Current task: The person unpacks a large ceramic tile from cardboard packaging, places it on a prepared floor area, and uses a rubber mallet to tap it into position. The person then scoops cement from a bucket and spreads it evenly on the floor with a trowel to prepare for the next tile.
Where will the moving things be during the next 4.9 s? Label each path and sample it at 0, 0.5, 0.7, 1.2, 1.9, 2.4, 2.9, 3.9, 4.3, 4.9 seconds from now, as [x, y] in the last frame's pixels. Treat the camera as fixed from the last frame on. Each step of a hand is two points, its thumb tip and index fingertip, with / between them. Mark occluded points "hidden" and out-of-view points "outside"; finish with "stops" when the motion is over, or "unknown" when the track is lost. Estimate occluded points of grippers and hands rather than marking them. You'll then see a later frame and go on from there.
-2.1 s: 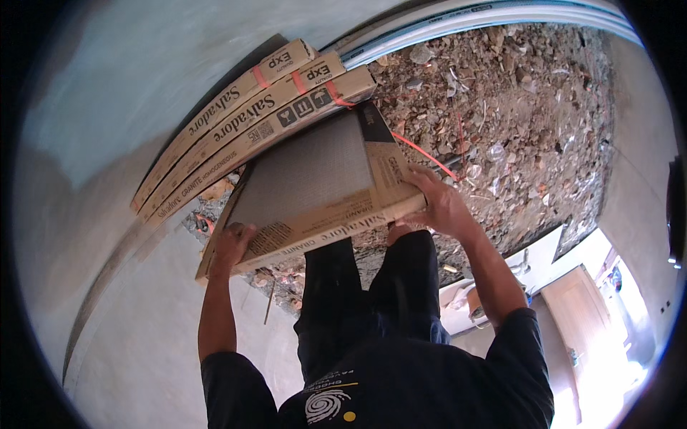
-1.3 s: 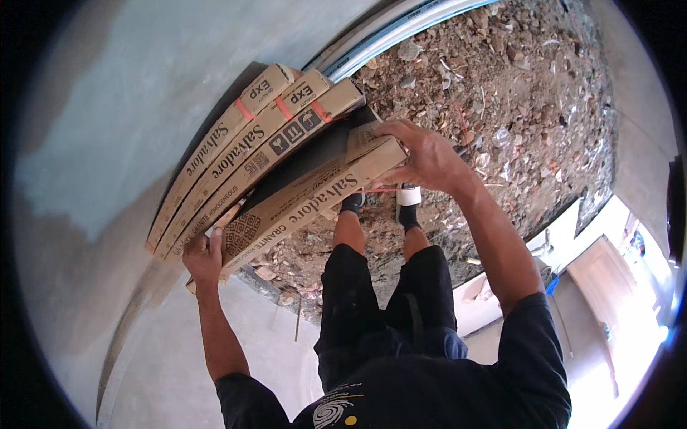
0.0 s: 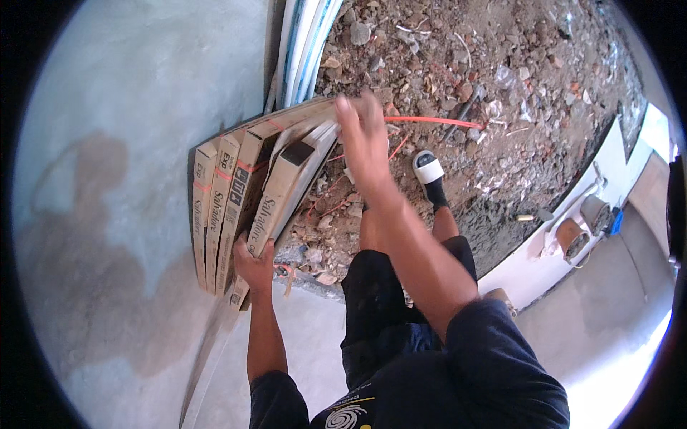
cardboard tile box: [284, 193] [281, 203] [275, 204] [229, 235] [244, 217] [281, 211] [260, 240] [270, 224] stops
left hand: [271, 240]/[244, 233] [273, 240]/[252, 231] [258, 246]/[249, 239] [260, 300]/[249, 291] [228, 267]/[221, 271] [238, 284]/[235, 281] [241, 289]/[231, 298] [266, 299]/[273, 298] [264, 282]/[260, 286] [270, 312]/[269, 316]
right hand: [340, 100]/[363, 93] [309, 145]/[317, 142] [295, 158]/[301, 163] [224, 171]/[242, 169] [276, 186]/[270, 151] [359, 209]/[354, 188] [306, 141]/[306, 125] [368, 153]/[373, 137] [344, 209]/[346, 156] [341, 331]/[361, 277]

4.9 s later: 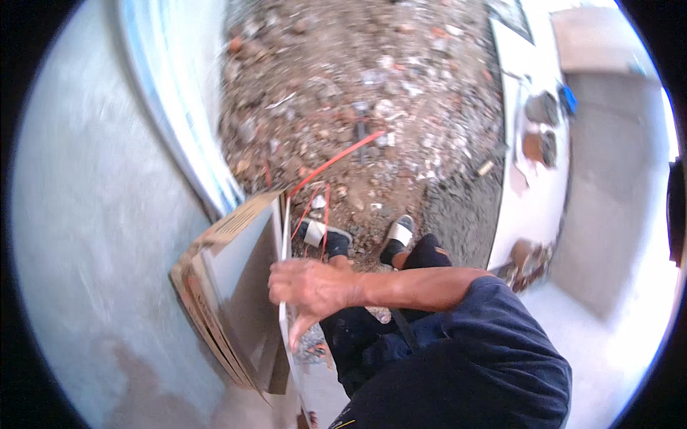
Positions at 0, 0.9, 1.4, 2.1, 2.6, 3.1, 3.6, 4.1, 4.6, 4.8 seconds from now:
large glossy ceramic tile: [286, 306] [575, 259] [576, 305] [589, 282] [600, 357] [533, 294] [579, 316] [548, 283] [496, 288] [485, 280]
left hand: [312, 384]/[315, 389] [382, 295]/[350, 309] [475, 253]/[443, 240] [519, 163]/[489, 149] [597, 330]/[598, 330] [589, 321]/[587, 316] [643, 276]/[629, 285] [600, 235]/[590, 226] [526, 205]/[515, 195] [504, 205]/[490, 197]
right hand: [299, 347]/[288, 298] [634, 279]/[628, 259] [598, 372]/[603, 344] [606, 371]/[605, 347] [608, 389]/[600, 380] [454, 244]/[449, 218] [482, 334]/[467, 319] [438, 379]/[422, 367] [442, 371]/[428, 368] [442, 355]/[430, 354]

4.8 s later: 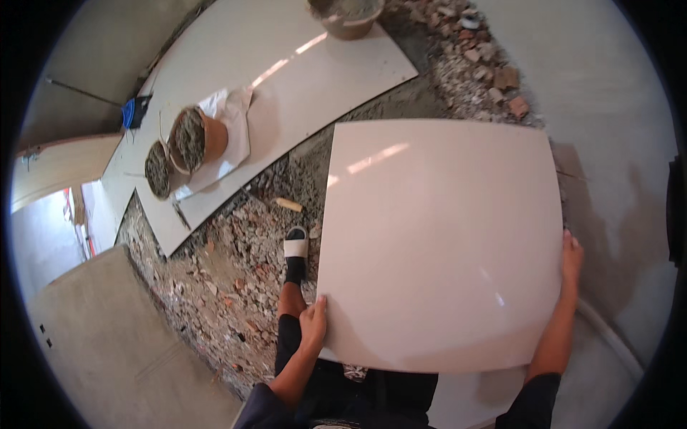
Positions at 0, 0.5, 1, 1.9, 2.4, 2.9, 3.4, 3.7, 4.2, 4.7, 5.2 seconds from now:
large glossy ceramic tile: [440, 241] [400, 191] [390, 177] [389, 171] [390, 167] [387, 169] [382, 172] stops
left hand: [320, 295]/[327, 305] [334, 270]/[345, 275] [333, 258]/[341, 261] [335, 255]/[342, 255] [340, 249]/[343, 251] [345, 243]/[328, 245] [383, 214]/[364, 200] [334, 218]/[326, 210] [213, 297]/[220, 298] [189, 310]/[194, 313] [188, 234]/[184, 235]
right hand: [571, 231]/[566, 239] [503, 148]/[511, 156] [480, 134]/[484, 140] [463, 131]/[469, 139] [459, 134]/[467, 143] [452, 127]/[462, 125] [398, 155]/[400, 136] [388, 187]/[395, 187] [500, 366]/[505, 360] [262, 294]/[273, 292] [333, 251]/[343, 252]

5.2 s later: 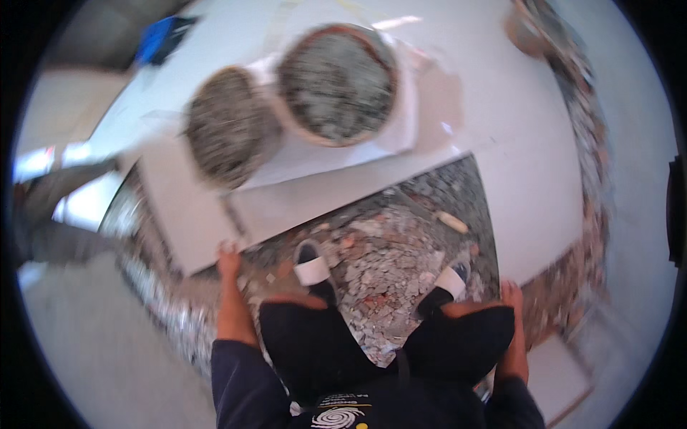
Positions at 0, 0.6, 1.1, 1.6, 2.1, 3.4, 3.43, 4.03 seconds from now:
rubber mallet with wooden handle: [231, 212] [203, 224] [515, 215] [573, 263] [525, 231] [530, 234] [525, 229] [525, 221]
left hand: [234, 245]/[223, 244] [213, 245]/[204, 248] [459, 240]/[456, 228] [501, 214]/[505, 182] [501, 218]/[504, 184] [497, 211]/[497, 168] [496, 208]/[496, 164] [494, 189]/[483, 144]
right hand: [503, 282]/[504, 281] [460, 268]/[458, 268] [491, 228]/[480, 209] [548, 265]/[551, 260] [509, 253]/[510, 251] [521, 253]/[515, 249] [520, 252]/[515, 248] [504, 238]/[509, 235]

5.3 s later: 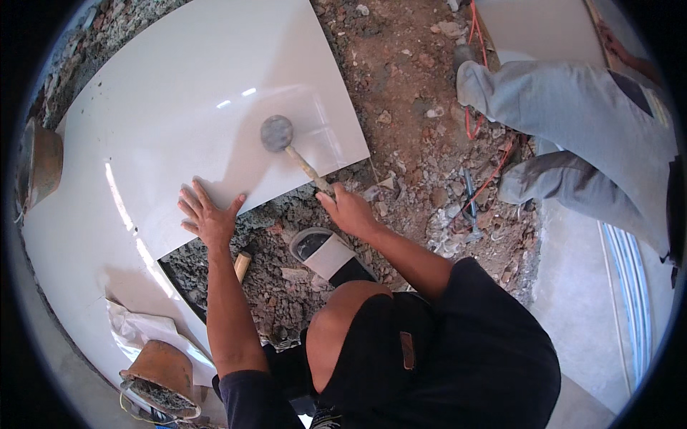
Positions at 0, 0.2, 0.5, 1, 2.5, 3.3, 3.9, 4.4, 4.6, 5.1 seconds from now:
large glossy ceramic tile: [247, 113] [245, 108] [241, 100] [233, 96] hidden [230, 115] [216, 119] [203, 115] [200, 114] [181, 113]
rubber mallet with wooden handle: [295, 157] [307, 154] [297, 144] [272, 119] [250, 166] [250, 166] [250, 166] [250, 166] [250, 172] [237, 160]
right hand: [318, 199]/[331, 192] [322, 194]/[334, 188] [317, 188]/[331, 180] [295, 164]/[310, 162] [335, 182]/[347, 158] [357, 173]/[369, 158] [379, 150]/[384, 151] [361, 158]/[372, 142] [318, 207]/[324, 179] [308, 192]/[312, 167]

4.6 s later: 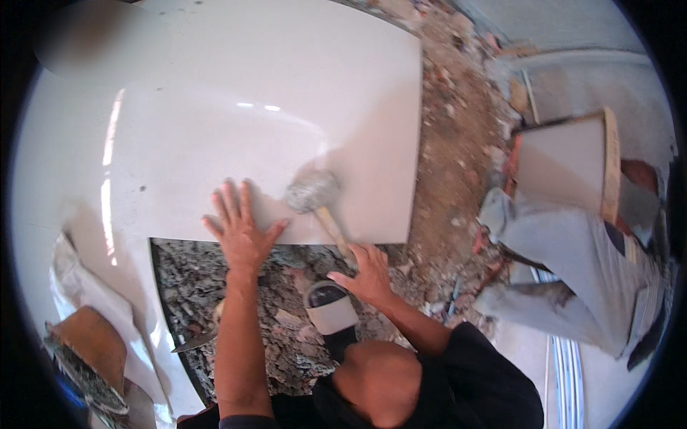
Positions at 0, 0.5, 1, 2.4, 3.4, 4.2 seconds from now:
large glossy ceramic tile: [281, 118] [262, 103] [256, 105] [281, 118] [298, 115] [330, 103]
rubber mallet with wooden handle: [324, 214] [318, 196] [269, 30] [322, 117] [253, 165] [253, 165]
left hand: [280, 221]/[237, 182] [193, 137]/[159, 124] [196, 132]/[155, 124] [190, 138]/[160, 120] [176, 146]/[153, 129] [320, 95]/[278, 84]
right hand: [344, 267]/[360, 245] [345, 251]/[357, 231] [292, 87]/[303, 75] [360, 174]/[373, 176] [344, 167]/[348, 157] outside

